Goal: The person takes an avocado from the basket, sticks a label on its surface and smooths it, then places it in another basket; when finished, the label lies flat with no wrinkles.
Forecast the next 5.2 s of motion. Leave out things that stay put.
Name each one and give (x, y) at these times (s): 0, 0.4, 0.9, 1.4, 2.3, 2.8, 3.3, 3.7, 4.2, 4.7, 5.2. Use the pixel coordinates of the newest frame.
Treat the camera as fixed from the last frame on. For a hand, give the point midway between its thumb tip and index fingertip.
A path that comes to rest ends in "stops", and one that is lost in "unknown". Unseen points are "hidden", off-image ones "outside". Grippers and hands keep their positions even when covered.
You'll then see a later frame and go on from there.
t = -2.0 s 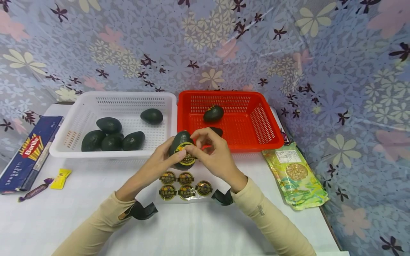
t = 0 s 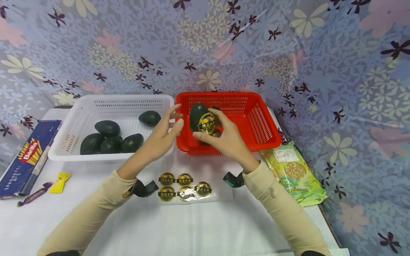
dark green avocado: (201, 119) (231, 103) (230, 119) (229, 127) (233, 121) stops
dark green avocado: (132, 144) (132, 144) (133, 143) (134, 142) (147, 141) (170, 178) (173, 184) stops
round black and gold label: (207, 124) (235, 105) (232, 119) (229, 125) (233, 114) stops
left hand: (188, 112) (158, 88) (148, 133) (145, 141) (158, 138) (181, 176) (187, 186) stops
right hand: (206, 122) (235, 105) (236, 122) (234, 126) (215, 143) (208, 181) (203, 189) (203, 190) (204, 190) (207, 191) (208, 189)

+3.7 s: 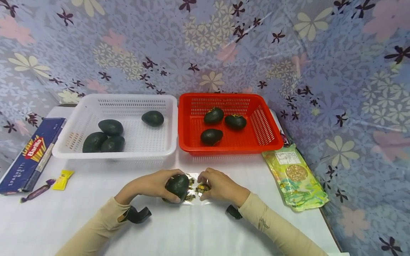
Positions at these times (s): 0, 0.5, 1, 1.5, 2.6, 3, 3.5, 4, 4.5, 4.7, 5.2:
dark green avocado: (177, 187) (176, 187) (176, 187) (174, 187) (183, 163) stops
round black and gold label: (202, 188) (203, 189) (205, 190) (205, 189) (199, 153) (191, 157) (192, 159) stops
left hand: (189, 189) (188, 190) (188, 190) (187, 189) (195, 163) (196, 161) (197, 158) (196, 157) (196, 155) stops
right hand: (205, 190) (206, 190) (209, 191) (210, 189) (205, 145) (198, 149) (197, 152) (193, 154) stops

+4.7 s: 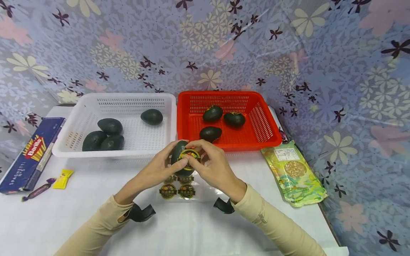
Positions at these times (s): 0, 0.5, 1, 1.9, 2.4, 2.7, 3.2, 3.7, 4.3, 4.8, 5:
dark green avocado: (183, 158) (182, 158) (180, 157) (180, 158) (181, 161) (182, 162) (181, 162) (177, 135) (188, 133) (223, 115) (230, 116)
round black and gold label: (189, 159) (188, 159) (187, 160) (185, 163) (184, 163) (183, 163) (182, 163) (183, 136) (196, 136) (225, 115) (233, 115)
left hand: (195, 152) (193, 152) (192, 150) (190, 149) (188, 149) (189, 149) (188, 148) (183, 127) (194, 122) (169, 100) (158, 107)
right hand: (191, 153) (190, 154) (191, 149) (190, 149) (190, 149) (192, 151) (195, 148) (190, 141) (195, 134) (224, 118) (232, 118)

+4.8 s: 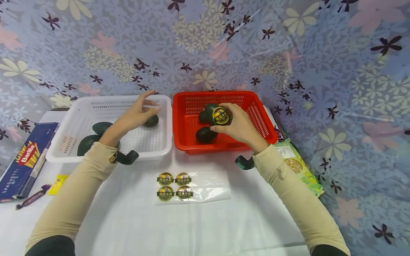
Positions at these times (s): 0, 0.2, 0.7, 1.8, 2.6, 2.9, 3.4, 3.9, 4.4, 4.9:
dark green avocado: (218, 115) (226, 116) (230, 119) (231, 130) stops
dark green avocado: (107, 146) (107, 146) (107, 146) (109, 145) (121, 140) (128, 133) (141, 149) (155, 179) (168, 195) (168, 199)
round black and gold label: (220, 115) (228, 115) (233, 116) (231, 129) hidden hidden (229, 127) stops
left hand: (164, 102) (153, 109) (130, 119) (127, 142) (135, 136) (140, 129) (154, 148) (165, 186) (176, 202) (177, 206)
right hand: (220, 118) (228, 118) (235, 120) (232, 126) (225, 125) (219, 129) (202, 159) (196, 176) (191, 176) (189, 176)

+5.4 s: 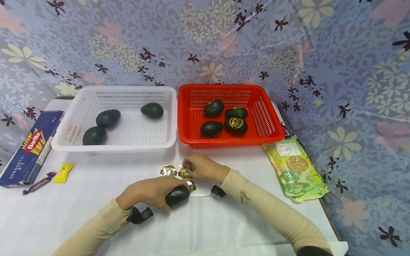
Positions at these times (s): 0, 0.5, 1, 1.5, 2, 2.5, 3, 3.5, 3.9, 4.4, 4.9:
dark green avocado: (177, 196) (177, 197) (178, 196) (178, 196) (176, 197) (169, 177) (171, 163) (181, 164) stops
round black and gold label: (185, 173) (185, 172) (187, 171) (190, 166) (192, 166) (198, 158) (193, 152) (189, 157) (187, 161) stops
left hand: (182, 200) (183, 200) (183, 200) (183, 200) (184, 201) (184, 177) (184, 158) (190, 163) (190, 160) (191, 160) (190, 156)
right hand: (192, 170) (192, 172) (191, 174) (192, 168) (194, 167) (197, 160) (196, 150) (192, 151) (191, 155) stops

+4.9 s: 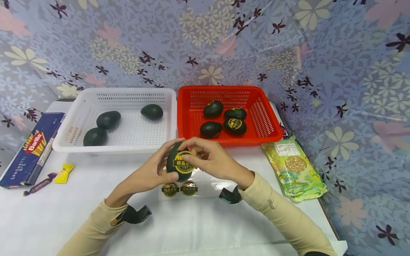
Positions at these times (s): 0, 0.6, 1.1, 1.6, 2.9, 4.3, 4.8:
dark green avocado: (180, 161) (180, 162) (180, 163) (179, 164) (212, 123) (227, 133) (227, 133)
dark green avocado: (108, 119) (108, 119) (108, 119) (108, 119) (108, 119) (109, 120) (119, 125)
round black and gold label: (184, 162) (182, 163) (181, 165) (180, 165) (214, 128) (228, 135) (228, 135)
left hand: (189, 156) (190, 152) (187, 150) (186, 150) (182, 103) (112, 126) unknown
right hand: (188, 156) (186, 156) (189, 151) (191, 153) (218, 123) (233, 132) (233, 132)

